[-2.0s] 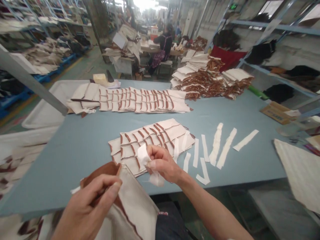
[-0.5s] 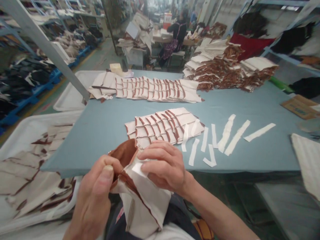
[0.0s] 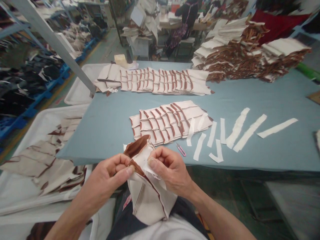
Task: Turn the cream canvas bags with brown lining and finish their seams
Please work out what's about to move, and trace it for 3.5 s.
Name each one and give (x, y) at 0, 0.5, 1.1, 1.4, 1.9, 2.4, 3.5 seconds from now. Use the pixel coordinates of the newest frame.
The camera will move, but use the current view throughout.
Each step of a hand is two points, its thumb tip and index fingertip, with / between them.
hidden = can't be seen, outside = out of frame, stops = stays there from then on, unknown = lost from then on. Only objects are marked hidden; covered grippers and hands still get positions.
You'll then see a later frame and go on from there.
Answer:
cream canvas bag with brown lining: (149, 188) (142, 182) (137, 181) (138, 182) (135, 162) (138, 156) (136, 180)
white cloth strip: (150, 168) (138, 166) (130, 162) (132, 163) (131, 171) (129, 183) (131, 138)
left hand: (134, 165)/(130, 172) (130, 156)/(138, 162) (125, 152)/(138, 161) (130, 157)/(136, 164) (128, 162)/(134, 168) (109, 165)/(127, 174) (124, 151)/(127, 161)
right hand: (145, 161)/(152, 166) (134, 157)/(139, 164) (133, 151)/(134, 157) (132, 151)/(135, 157) (130, 160)/(133, 168) (123, 174)/(132, 180) (127, 137)/(133, 137)

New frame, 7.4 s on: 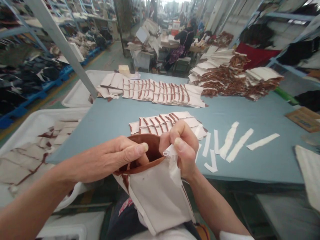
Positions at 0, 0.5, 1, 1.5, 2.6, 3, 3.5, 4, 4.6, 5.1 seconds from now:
cream canvas bag with brown lining: (154, 188) (170, 190) (159, 180) (140, 132) (160, 183) (160, 181) (152, 180) (155, 180) (155, 179) (148, 174)
white cloth strip: (173, 162) (177, 157) (192, 137) (159, 135) (153, 160) (153, 158) (150, 156) (153, 158) (169, 141) (148, 163)
left hand: (156, 151)/(144, 185) (162, 156)/(160, 172) (148, 147)/(146, 154) (136, 142)/(135, 154) (147, 164)/(141, 180) (145, 162)/(142, 179) (145, 161)/(144, 177) (147, 163)/(145, 177) (146, 166)/(145, 179) (146, 162)/(139, 182)
right hand: (171, 138)/(173, 148) (171, 131)/(173, 142) (188, 120)/(188, 134) (134, 149)/(154, 137) (146, 172)/(152, 163) (149, 166)/(152, 161) (143, 162)/(149, 160) (147, 169)/(151, 159) (163, 139)/(169, 145) (149, 164)/(151, 170)

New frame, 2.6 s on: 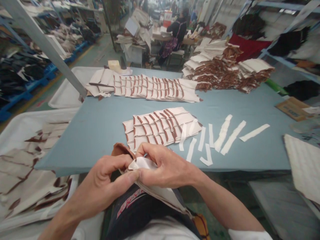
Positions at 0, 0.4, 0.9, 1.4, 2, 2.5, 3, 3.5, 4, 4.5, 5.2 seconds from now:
cream canvas bag with brown lining: (150, 188) (151, 185) (143, 184) (146, 184) (146, 182) (138, 179) (133, 185) (132, 183) (134, 177) (136, 175) (134, 183)
white cloth strip: (142, 164) (143, 160) (140, 158) (143, 160) (159, 142) (138, 167) (134, 166) (133, 168) hidden hidden hidden
left hand: (136, 169)/(131, 186) (134, 166)/(132, 184) (134, 165)/(134, 182) (137, 167)/(135, 182) (136, 170)/(136, 183) (135, 166)/(129, 187) (131, 166)/(123, 187) (135, 172)/(135, 178) (131, 168)/(137, 175) (130, 166)/(133, 176) (123, 170)/(128, 180)
right hand: (134, 177)/(141, 167) (139, 170)/(142, 163) (133, 166)/(140, 163) (136, 173)/(141, 162) (151, 140)/(159, 146) (139, 168)/(141, 174) (135, 165)/(136, 169) (132, 166)/(134, 169) (133, 165)/(138, 171) (131, 161)/(137, 164) (126, 162)/(129, 165)

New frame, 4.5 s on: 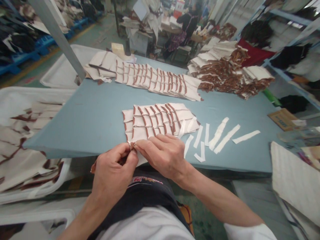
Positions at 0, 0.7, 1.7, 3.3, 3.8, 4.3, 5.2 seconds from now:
cream canvas bag with brown lining: (139, 159) (136, 167) (136, 181) (142, 179) (143, 177) (144, 177) (142, 173)
left hand: (133, 150)/(136, 160) (126, 153)/(130, 163) (130, 166)/(130, 181) (127, 158)/(122, 174) (129, 166)/(118, 184) (121, 163)/(127, 165) (137, 161)/(118, 171)
right hand: (137, 143)/(140, 149) (129, 145)/(132, 149) (133, 158)/(143, 164) (128, 144)/(137, 159) (121, 177)/(138, 158) (128, 167)/(149, 162) (125, 162)/(139, 160)

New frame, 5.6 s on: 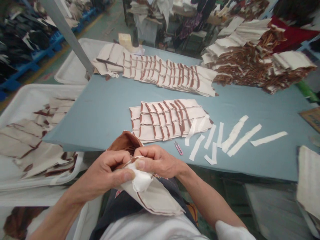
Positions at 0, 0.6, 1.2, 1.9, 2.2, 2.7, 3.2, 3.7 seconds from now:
cream canvas bag with brown lining: (147, 188) (144, 186) (149, 191) (151, 192) (155, 192) (156, 187) (154, 187) (158, 200)
white cloth strip: (141, 179) (136, 176) (136, 188) (139, 182) (141, 185) (144, 177) (145, 174) (147, 187)
left hand: (141, 171)/(116, 175) (122, 152)/(123, 176) (132, 162)/(111, 185) (131, 165)/(124, 184) (131, 167)/(131, 179) unknown
right hand: (128, 177)/(141, 169) (131, 166)/(141, 166) (124, 186)/(144, 173) (135, 172)/(145, 172) (142, 169)/(149, 172) (148, 165)/(155, 167) (140, 162)/(146, 165) (148, 176)/(147, 178)

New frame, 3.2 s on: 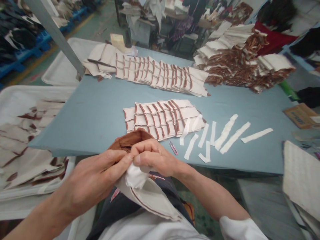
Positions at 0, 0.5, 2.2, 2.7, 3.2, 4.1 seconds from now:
cream canvas bag with brown lining: (146, 189) (149, 202) (158, 212) (164, 226) (156, 235) (153, 224)
white cloth strip: (136, 176) (137, 190) (142, 199) (143, 218) (138, 221) (130, 225)
left hand: (115, 166)/(136, 158) (126, 168)/(122, 181) (141, 173)/(121, 196) (143, 195)/(119, 208) (138, 188)/(119, 207) (131, 202)/(112, 219)
right hand: (131, 165)/(137, 167) (139, 178)/(138, 181) (144, 182)/(159, 186) (145, 200)/(158, 203) (131, 203)/(155, 201) (114, 219)/(144, 190)

